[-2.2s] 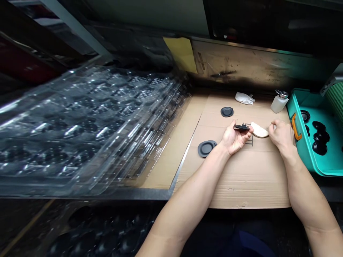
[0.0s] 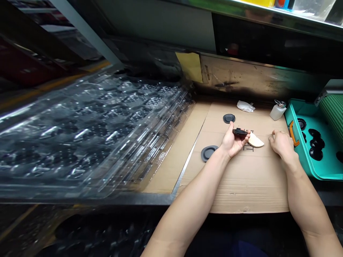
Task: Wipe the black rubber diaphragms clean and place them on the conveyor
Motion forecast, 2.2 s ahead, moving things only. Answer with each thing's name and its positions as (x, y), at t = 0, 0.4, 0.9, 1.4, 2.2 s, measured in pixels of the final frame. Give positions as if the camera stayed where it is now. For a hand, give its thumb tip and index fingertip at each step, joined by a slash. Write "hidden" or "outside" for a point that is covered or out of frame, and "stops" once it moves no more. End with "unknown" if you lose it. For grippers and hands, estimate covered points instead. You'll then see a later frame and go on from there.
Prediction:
black rubber diaphragm: (240, 132) (248, 140) (248, 145) (246, 138) (240, 131)
small white cloth: (272, 136) (252, 134) (257, 132) (262, 130) (271, 132)
left hand: (231, 122)/(242, 130) (245, 124)/(253, 136) (247, 127)/(254, 141) (240, 120)/(253, 131) (234, 116)/(246, 121)
right hand: (271, 136)/(271, 135) (253, 136)/(249, 136) (250, 137)/(248, 138) (260, 131)/(258, 131) (272, 130)/(270, 129)

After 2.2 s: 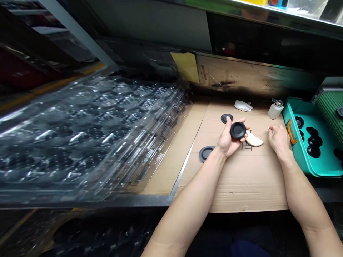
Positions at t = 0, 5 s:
black rubber diaphragm: (238, 130) (207, 154)
small white cloth: (270, 131) (279, 141)
left hand: (231, 115)/(244, 120) (259, 123)/(259, 125)
right hand: (270, 129)/(268, 128) (251, 142)/(251, 137)

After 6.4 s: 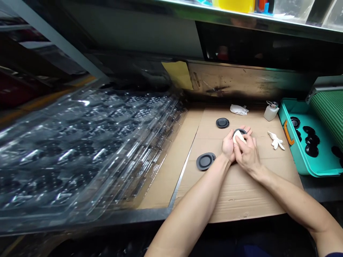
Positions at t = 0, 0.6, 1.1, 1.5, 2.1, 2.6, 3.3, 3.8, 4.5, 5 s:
black rubber diaphragm: (240, 134) (239, 135) (240, 134) (243, 136) (242, 139) (245, 138) (237, 131) (236, 132) (255, 146) (254, 142)
cream half-round sponge: (238, 137) (248, 129) (251, 137) (247, 139) (246, 133) (251, 129) (252, 134) (250, 138) (268, 153) (268, 153)
small white cloth: (276, 141) (276, 141) (276, 141) (276, 141) (276, 141) (276, 141) (276, 141) (276, 141) (271, 116) (277, 102)
left hand: (236, 127)/(246, 124) (235, 128)/(246, 126) (234, 126)/(244, 125) (238, 126)/(247, 127) (239, 130)/(249, 128) (240, 130)/(249, 129) (230, 126)/(238, 122) (228, 126)/(243, 124) (253, 131)/(259, 139) (249, 127)/(258, 135)
right hand: (239, 137)/(237, 131) (241, 139)/(240, 132) (245, 141)/(250, 132) (245, 136)/(246, 136) (246, 133)/(249, 132) (247, 134)/(250, 133) (252, 132)/(254, 131) (250, 136)/(252, 135) (273, 117)/(271, 115) (280, 103)/(277, 103)

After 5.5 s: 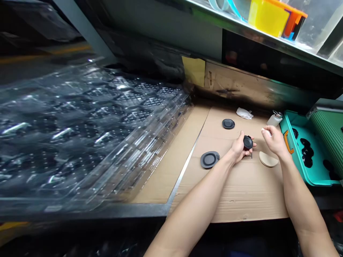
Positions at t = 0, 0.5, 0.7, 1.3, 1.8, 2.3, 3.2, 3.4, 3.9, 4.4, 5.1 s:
black rubber diaphragm: (248, 143) (251, 147) (250, 147) (251, 147) (252, 148) (251, 148) (252, 148) (253, 149) (242, 141) (246, 140) (251, 141)
small white cloth: (264, 131) (254, 143) hidden hidden hidden hidden hidden hidden (265, 142) (266, 142) (270, 141)
left hand: (242, 131)/(253, 138) (248, 133)/(253, 150) (248, 133)/(254, 150) (249, 135)/(254, 152) (250, 136)/(255, 153) (249, 136)/(254, 154) (251, 137)/(254, 154) (253, 138)/(254, 154) (239, 136)/(250, 138) (243, 133)/(250, 135) (260, 147)/(249, 127)
right hand: (264, 130)/(263, 130) (254, 144)/(251, 144) (253, 145)/(251, 145) (252, 145)/(251, 145) (253, 144)/(251, 145) (253, 145)/(251, 145) (253, 145)/(251, 145) (253, 144)/(251, 145) (260, 139)/(258, 139) (262, 139)/(260, 138) (267, 139)/(265, 138)

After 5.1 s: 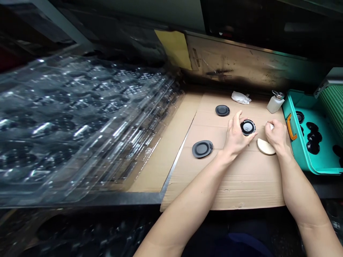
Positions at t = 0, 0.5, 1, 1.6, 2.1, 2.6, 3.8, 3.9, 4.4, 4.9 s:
black rubber diaphragm: (248, 127) (236, 129) (202, 148) (205, 145) (201, 146) stops
black rubber diaphragm: outside outside outside outside outside outside (238, 126) (236, 129) (240, 128) (238, 126)
cream half-round sponge: (265, 147) (265, 147) (265, 147) (265, 147) (265, 147) (265, 147) (238, 127) (241, 120) (248, 119) (248, 129)
small white cloth: (271, 126) (272, 127) (270, 128) (269, 127) hidden hidden (275, 136) stops
left hand: (257, 134)/(244, 111) (238, 124)/(235, 124) (205, 143)/(201, 140) (213, 152)/(209, 134) (278, 121)/(273, 110) (342, 108)/(340, 101) (238, 117)/(243, 119) (237, 117)/(242, 119) (239, 120)/(244, 121) (236, 116)/(243, 118)

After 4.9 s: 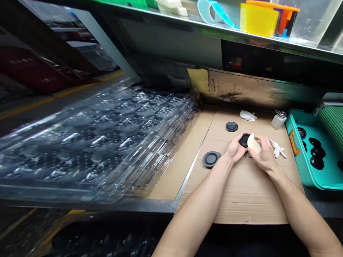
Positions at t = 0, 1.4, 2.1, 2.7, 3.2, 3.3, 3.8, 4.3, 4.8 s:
black rubber diaphragm: (245, 141) (249, 144) (250, 143) (247, 140) (242, 140) (242, 139) (248, 145) (252, 149) (255, 149)
cream half-round sponge: (254, 143) (254, 136) (257, 135) (262, 141) (254, 150) (258, 153) (258, 153) hidden hidden
small white cloth: (278, 149) (278, 149) (278, 149) (278, 149) (278, 149) (267, 142) (262, 141) (255, 143) hidden
left hand: (243, 132)/(249, 134) (244, 136)/(253, 136) (245, 137)/(255, 136) (241, 134)/(249, 131) (235, 133)/(251, 135) (234, 132)/(250, 135) (242, 129)/(252, 137) (250, 138)/(255, 153) (254, 140)/(256, 155)
right hand: (252, 146)/(255, 136) (251, 139)/(254, 135) (253, 140)/(256, 134) (263, 139)/(264, 139) (258, 144)/(259, 147) (264, 142)/(265, 144) (261, 141)/(258, 141) (256, 145)/(255, 145) (256, 145)/(257, 149)

